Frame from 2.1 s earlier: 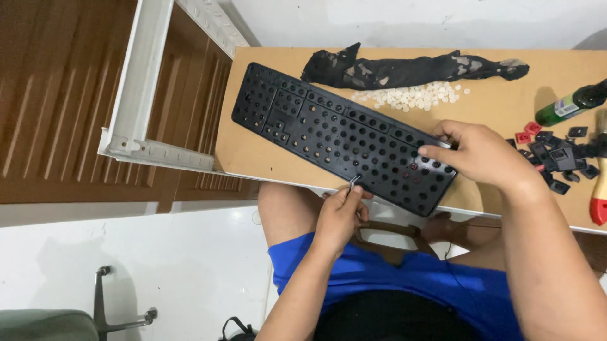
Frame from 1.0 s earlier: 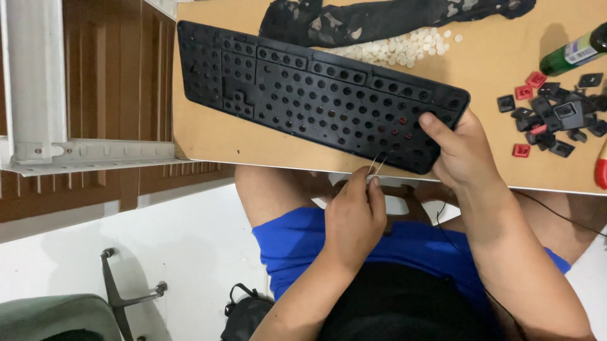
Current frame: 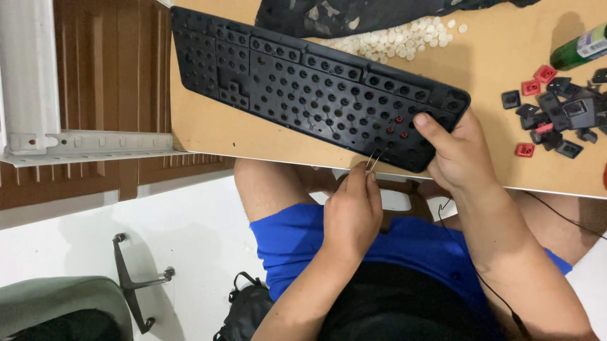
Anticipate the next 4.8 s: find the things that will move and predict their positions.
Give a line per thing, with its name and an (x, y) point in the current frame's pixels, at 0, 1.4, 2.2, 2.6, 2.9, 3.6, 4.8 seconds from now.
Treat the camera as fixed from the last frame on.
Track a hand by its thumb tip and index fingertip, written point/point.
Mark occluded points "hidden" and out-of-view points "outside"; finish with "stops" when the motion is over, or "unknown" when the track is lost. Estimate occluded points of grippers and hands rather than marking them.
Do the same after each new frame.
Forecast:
metal tweezers: (371, 166) (374, 159) (390, 171) (387, 169) (387, 169) (391, 165) (387, 155)
left hand: (371, 179)/(368, 164) (372, 175)/(365, 162) (391, 182)/(383, 187) (389, 181)/(382, 187) (390, 178)/(384, 186) (393, 175)/(387, 178) (389, 166)/(383, 176)

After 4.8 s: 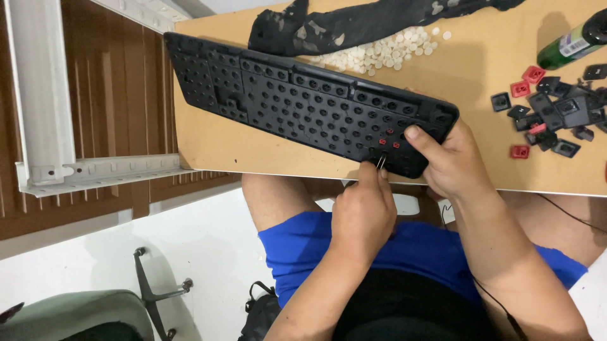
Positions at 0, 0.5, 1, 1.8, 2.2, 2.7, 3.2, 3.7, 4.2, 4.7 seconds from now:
metal tweezers: (380, 165) (365, 161) (367, 160) (370, 157) (364, 165) (354, 157) stops
left hand: (382, 176)/(378, 185) (367, 174)/(361, 180) (371, 170)/(364, 178) (372, 168)/(366, 174) (366, 176)/(360, 179) (357, 168)/(349, 178) (357, 168)/(349, 177) (357, 169)/(350, 177) (356, 168)/(348, 177) (359, 165)/(352, 174)

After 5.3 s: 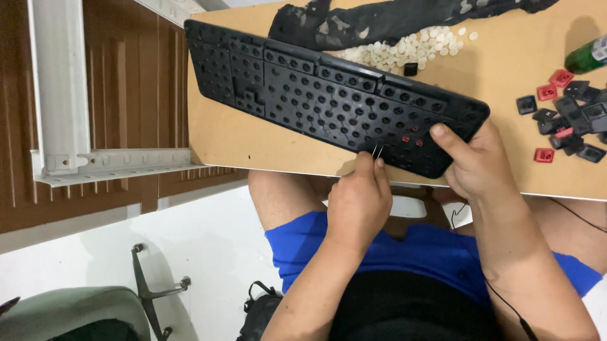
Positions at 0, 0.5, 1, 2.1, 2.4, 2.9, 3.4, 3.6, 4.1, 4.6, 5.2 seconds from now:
metal tweezers: (377, 154) (362, 151) (364, 152) (365, 148) (365, 147) (367, 144) (347, 167) (342, 161) (346, 153) (350, 148) (353, 141)
left hand: (380, 165)/(371, 175) (365, 163)/(358, 173) (367, 162)/(359, 171) (366, 158)/(361, 170) (367, 159)/(362, 167) (368, 156)/(362, 167) (353, 174)/(347, 170) (344, 170)/(339, 170) (347, 162)/(342, 167) (354, 155)/(347, 164) (355, 153)/(351, 160)

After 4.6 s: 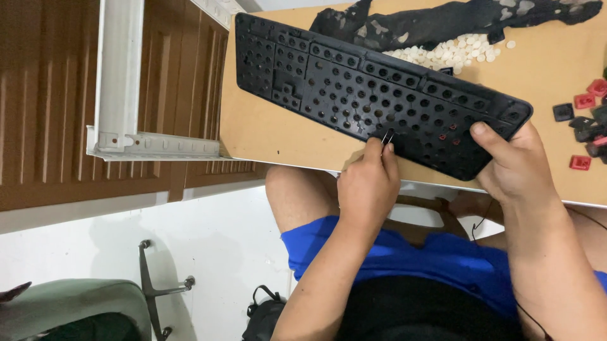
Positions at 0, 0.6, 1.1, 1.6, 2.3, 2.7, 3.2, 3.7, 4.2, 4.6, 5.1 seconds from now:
metal tweezers: (385, 143) (388, 137) (387, 141) (388, 137) (389, 134) (389, 138) (372, 211) (431, 178) (455, 174) (462, 177) (462, 177)
left hand: (389, 150)/(381, 160) (391, 148)/(385, 156) (392, 147)/(383, 158) (392, 147)/(383, 154) (390, 145)/(384, 152) (393, 145)/(382, 153) (377, 214)/(374, 218) (430, 189)/(427, 174) (454, 179)/(455, 166) (460, 180)/(462, 170) (460, 181)/(462, 169)
right hand: (477, 126)/(472, 98) (477, 129)/(473, 104) (477, 128)/(474, 104) (476, 131)/(473, 107) (476, 131)/(473, 105) (475, 126)/(481, 103) (478, 122)/(483, 98) (511, 106)/(491, 79) (515, 108)/(501, 76) (512, 109)/(505, 75) (512, 109)/(506, 76)

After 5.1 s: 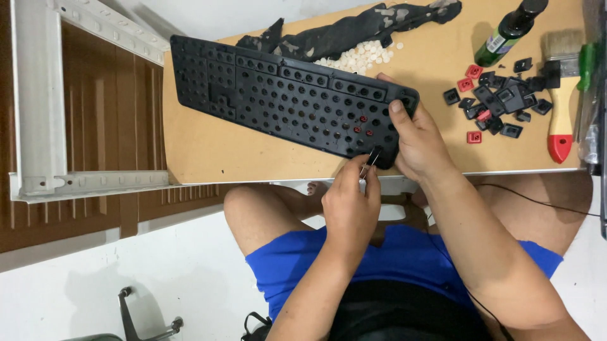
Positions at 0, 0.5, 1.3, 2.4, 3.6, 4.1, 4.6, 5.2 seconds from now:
black keyboard top frame: (293, 101) (294, 100) (294, 101) (278, 86) hidden hidden (213, 169) (201, 176)
metal tweezers: (369, 165) (373, 163) (369, 166) (285, 134) hidden hidden (192, 260) (193, 274)
bunch of black keycaps: hidden hidden hidden (345, 152) (383, 116) (510, 93) hidden hidden
left hand: (370, 169)/(366, 158) (375, 166)/(373, 155) (371, 170)/(369, 158) (306, 122)/(313, 113) unknown
right hand: (393, 100)/(386, 73) (392, 100)/(386, 74) (392, 101)/(385, 76) (380, 51)/(372, 51) (369, 118)/(375, 110) (532, 83)/(518, 84) (557, 125)/(549, 117) (424, 139)/(414, 124)

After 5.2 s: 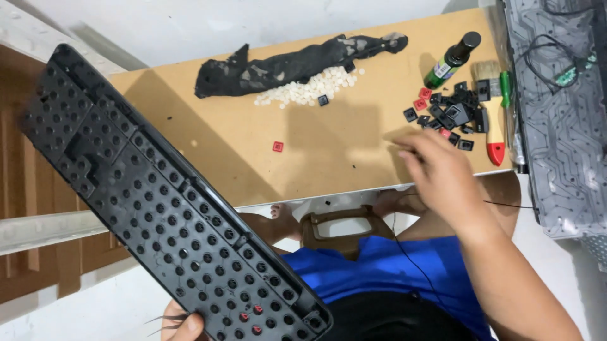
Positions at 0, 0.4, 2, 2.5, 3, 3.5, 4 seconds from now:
black keyboard top frame: (173, 207) (157, 220) (194, 220) (219, 201) (258, 187) (286, 172) (275, 173)
metal tweezers: (172, 322) (172, 333) (187, 330) (231, 295) (281, 254) (317, 215) (262, 228)
red keycap: (278, 147) (278, 147) (266, 143) hidden hidden hidden hidden
left hand: (199, 300)/(200, 265) (199, 321)/(202, 280) (213, 320)/(216, 280) (252, 288)/(254, 280) (302, 243)/(305, 237) (337, 205)/(341, 204) (252, 234)/(271, 225)
right hand: (401, 152)/(390, 139) (320, 107)/(318, 100) (277, 164)/(266, 147) (458, 120)/(455, 113) (448, 172)/(420, 171) (393, 139)/(382, 130) (365, 129)/(355, 119)

